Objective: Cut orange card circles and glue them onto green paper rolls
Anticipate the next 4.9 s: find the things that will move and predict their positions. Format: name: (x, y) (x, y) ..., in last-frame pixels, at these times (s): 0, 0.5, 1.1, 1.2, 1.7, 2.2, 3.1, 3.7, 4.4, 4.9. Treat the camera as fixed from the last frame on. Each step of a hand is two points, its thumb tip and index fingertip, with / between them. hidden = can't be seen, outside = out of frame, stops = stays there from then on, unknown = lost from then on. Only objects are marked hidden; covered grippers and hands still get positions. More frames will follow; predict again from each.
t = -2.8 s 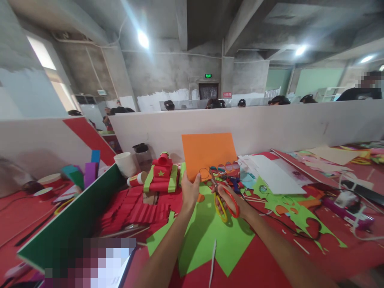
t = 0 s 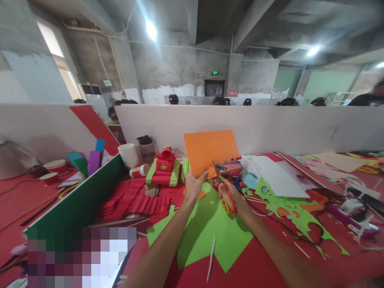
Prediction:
orange card sheet: (211, 149) (202, 157) (202, 159) (202, 160) (205, 159) (205, 160) (205, 160) (207, 160) (211, 159) (214, 161)
scissors with red and yellow handles: (225, 193) (226, 192) (226, 191) (225, 192) (229, 192) (230, 192) stops
left hand: (208, 171)/(203, 167) (208, 171)/(203, 166) (208, 172)/(203, 166) (208, 172)/(203, 166) (210, 174)/(206, 167) (211, 175)/(208, 167) (211, 174)/(207, 168) (212, 175)/(208, 169) (213, 178)/(211, 173) (215, 180)/(211, 171)
right hand: (218, 183)/(218, 189) (217, 185)/(218, 188) (216, 186)/(218, 189) (216, 186)/(218, 189) (223, 184)/(222, 190) (224, 184)/(223, 189) (222, 184)/(224, 190) (222, 185)/(224, 190) (226, 185)/(223, 191) (227, 188)/(224, 192)

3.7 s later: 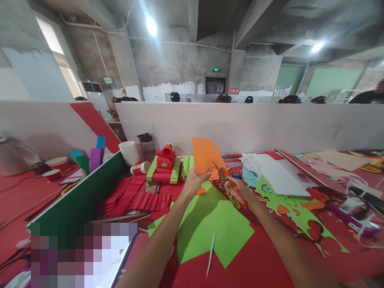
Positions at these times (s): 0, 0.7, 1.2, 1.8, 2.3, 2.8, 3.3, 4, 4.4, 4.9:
orange card sheet: (208, 158) (211, 157) (214, 159) (216, 159) (222, 162) stops

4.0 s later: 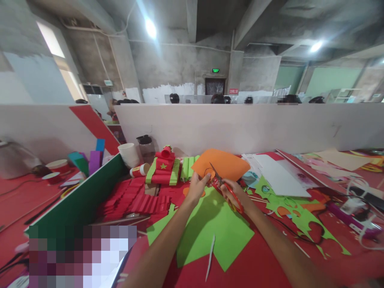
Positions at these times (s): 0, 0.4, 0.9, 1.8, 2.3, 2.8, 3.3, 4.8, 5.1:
orange card sheet: (221, 164) (222, 165) (223, 165) (224, 166) (223, 166) (226, 171) (228, 169) (231, 168) (232, 170)

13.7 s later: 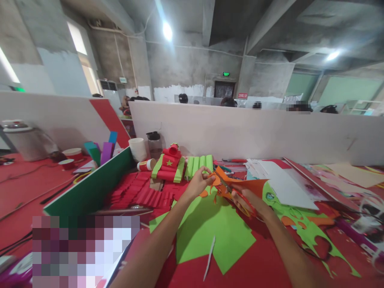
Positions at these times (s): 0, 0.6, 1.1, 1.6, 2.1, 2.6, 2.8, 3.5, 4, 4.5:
orange card sheet: (241, 186) (242, 184) (242, 183) (242, 182) (245, 178) (252, 167) (251, 164) (211, 223) (212, 225) (213, 215)
scissors with red and yellow handles: hidden (238, 199) (238, 197) (238, 197) (241, 196) (240, 187) (239, 182) (241, 205) (240, 208) (233, 204)
left hand: (218, 176)/(210, 175) (219, 177)/(211, 175) (219, 177)/(211, 175) (219, 178)/(211, 176) (224, 189)/(221, 179) (219, 173)/(214, 168) (224, 177)/(218, 170) (215, 193)/(213, 185) (216, 183)/(210, 181) (224, 180)/(216, 181)

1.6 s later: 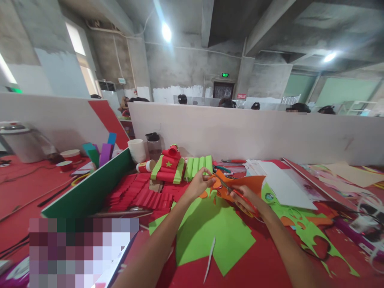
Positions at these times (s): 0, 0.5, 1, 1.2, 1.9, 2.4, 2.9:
orange card sheet: (242, 183) (245, 179) (251, 168) (250, 165) (211, 224) (212, 226) (213, 216)
scissors with red and yellow handles: (238, 198) (241, 197) (239, 188) (239, 184) (240, 206) (240, 209) (233, 205)
left hand: (219, 179)/(211, 177) (224, 190)/(221, 180) (219, 174)/(213, 169) (224, 179)/(218, 171) (215, 194)/(213, 186) (216, 184)/(210, 182) (223, 181)/(216, 182)
right hand: (228, 194)/(229, 198) (234, 188)/(228, 192) (237, 171)/(225, 179) (241, 164)/(224, 175) (236, 187)/(228, 197) (233, 193)/(227, 198) (225, 197)/(225, 197)

